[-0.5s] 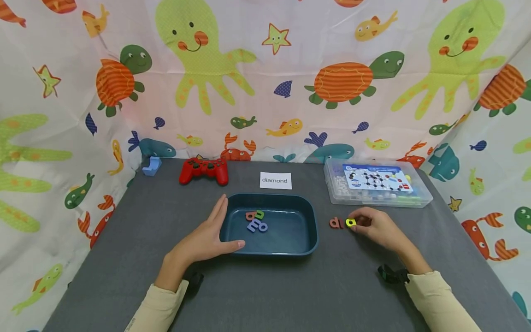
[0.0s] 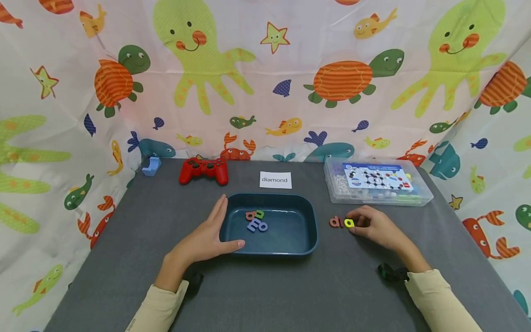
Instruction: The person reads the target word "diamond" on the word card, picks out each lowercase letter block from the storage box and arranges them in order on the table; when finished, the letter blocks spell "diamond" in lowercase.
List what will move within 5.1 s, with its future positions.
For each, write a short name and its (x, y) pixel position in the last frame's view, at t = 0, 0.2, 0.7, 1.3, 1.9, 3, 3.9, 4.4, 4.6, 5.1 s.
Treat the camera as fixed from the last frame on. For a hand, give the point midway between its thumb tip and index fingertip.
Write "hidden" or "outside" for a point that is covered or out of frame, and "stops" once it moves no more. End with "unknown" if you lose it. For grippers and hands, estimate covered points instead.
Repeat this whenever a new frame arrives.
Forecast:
right hand: (350, 223) (351, 223) (350, 223) (350, 223) (357, 210) (345, 191) (298, 171) (268, 175) (260, 181) (249, 203)

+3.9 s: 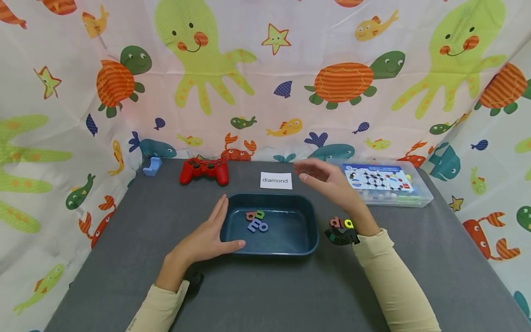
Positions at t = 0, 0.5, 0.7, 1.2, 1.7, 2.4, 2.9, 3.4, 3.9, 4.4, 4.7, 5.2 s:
blue letter m block: (254, 225) (254, 225) (254, 225) (254, 225) (254, 225) (252, 226) (253, 226) (252, 222) (258, 208) (280, 200) (296, 198) (326, 197)
right hand: (299, 172) (269, 175) (261, 181) (250, 203) (249, 223) (251, 229) (252, 229) (250, 222) (257, 207) (284, 198) (300, 195) (328, 197)

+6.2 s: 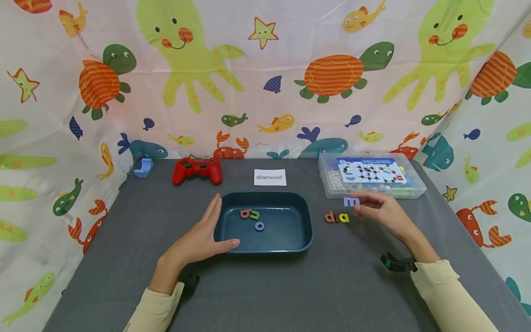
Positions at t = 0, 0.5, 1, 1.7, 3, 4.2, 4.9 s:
blue letter m block: (351, 201) (357, 206) (359, 209) (356, 216) stops
right hand: (353, 202) (359, 204) (362, 208) (359, 214) (358, 217) stops

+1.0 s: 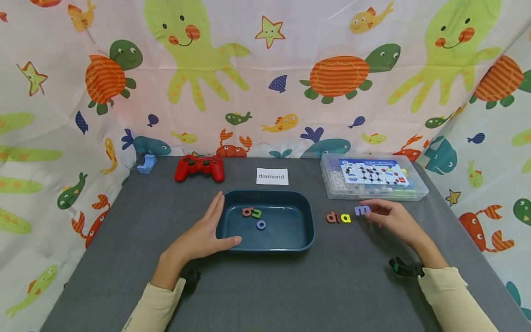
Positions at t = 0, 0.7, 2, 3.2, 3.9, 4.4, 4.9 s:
blue letter m block: (362, 210) (359, 217) stops
right hand: (364, 209) (361, 215) (360, 218) (359, 219) (359, 218) (359, 219) (366, 206)

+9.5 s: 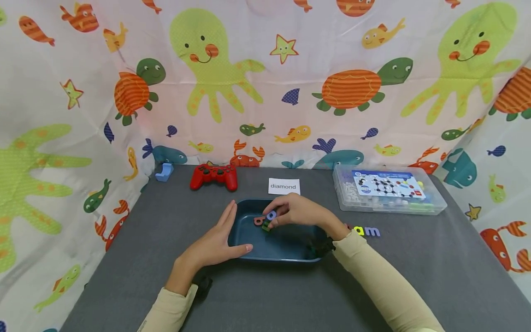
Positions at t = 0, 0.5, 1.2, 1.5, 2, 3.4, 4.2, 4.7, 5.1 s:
blue letter o block: (271, 215) (293, 212) (331, 213) (346, 215) (368, 216) (386, 231) stops
right hand: (270, 219) (291, 215) (329, 214) (343, 216) (365, 216) (382, 229) stops

